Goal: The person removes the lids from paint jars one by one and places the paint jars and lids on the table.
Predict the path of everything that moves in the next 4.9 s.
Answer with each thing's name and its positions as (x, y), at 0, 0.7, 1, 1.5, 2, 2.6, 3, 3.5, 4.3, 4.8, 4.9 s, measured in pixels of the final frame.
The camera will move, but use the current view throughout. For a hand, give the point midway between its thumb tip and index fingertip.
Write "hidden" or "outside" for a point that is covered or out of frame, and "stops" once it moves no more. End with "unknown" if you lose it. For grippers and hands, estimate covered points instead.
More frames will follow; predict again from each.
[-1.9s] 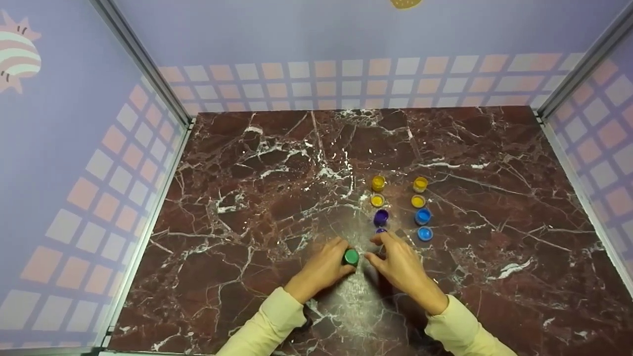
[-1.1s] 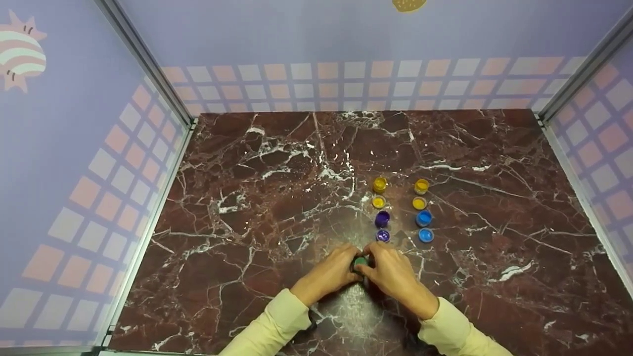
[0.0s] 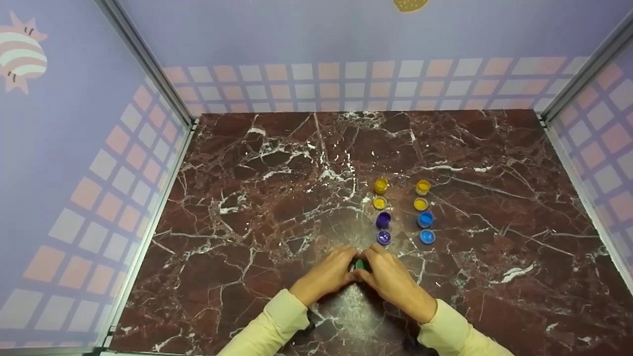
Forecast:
right hand: (354, 261) (353, 263) (353, 265) (355, 266) (364, 245) (354, 260) (351, 264) (351, 269) (356, 255) (354, 260) (354, 261)

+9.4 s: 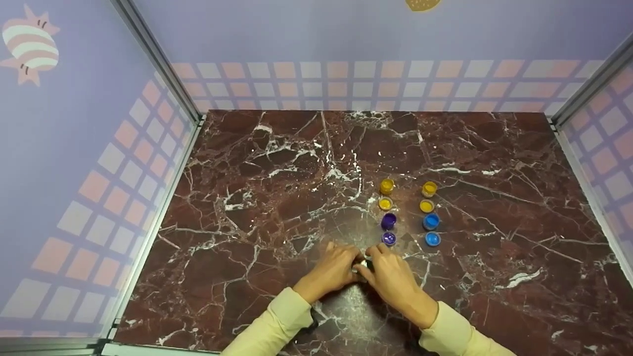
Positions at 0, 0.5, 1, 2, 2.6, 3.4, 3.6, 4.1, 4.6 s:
right hand: (358, 257) (358, 262) (356, 265) (358, 269) (363, 254) (359, 263) (358, 265) (360, 271) (363, 252)

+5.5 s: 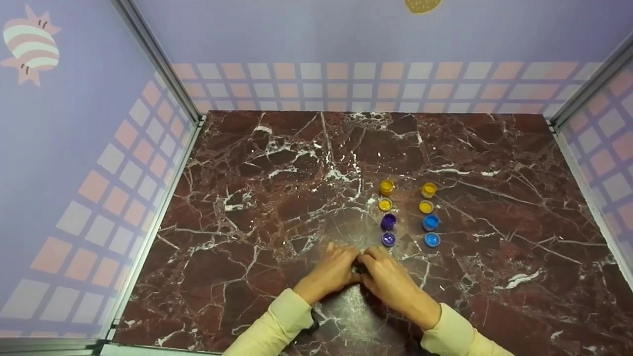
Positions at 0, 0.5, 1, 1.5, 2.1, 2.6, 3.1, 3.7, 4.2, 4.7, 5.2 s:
green paint jar: (361, 269) (365, 270) (366, 269) (368, 270) (379, 266) (388, 263) stops
green paint jar lid: (362, 267) (370, 266) (378, 259) (389, 253) (401, 246) (413, 242) (416, 244) (411, 248) (404, 257) (396, 275) (394, 278)
left hand: (358, 268) (360, 268) (361, 267) (363, 268) (374, 265) (385, 260) (386, 256) (385, 256) (384, 256) (375, 252) (357, 242)
right hand: (357, 267) (363, 264) (370, 256) (383, 249) (398, 241) (408, 237) (410, 239) (406, 245) (399, 254) (391, 274) (389, 277)

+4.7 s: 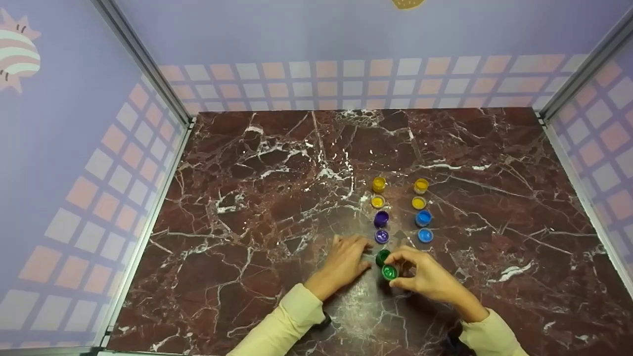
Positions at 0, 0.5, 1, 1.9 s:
green paint jar lid: (390, 272) (387, 275) (382, 284) (384, 281)
left hand: (368, 249) (351, 240) (336, 237) (333, 237)

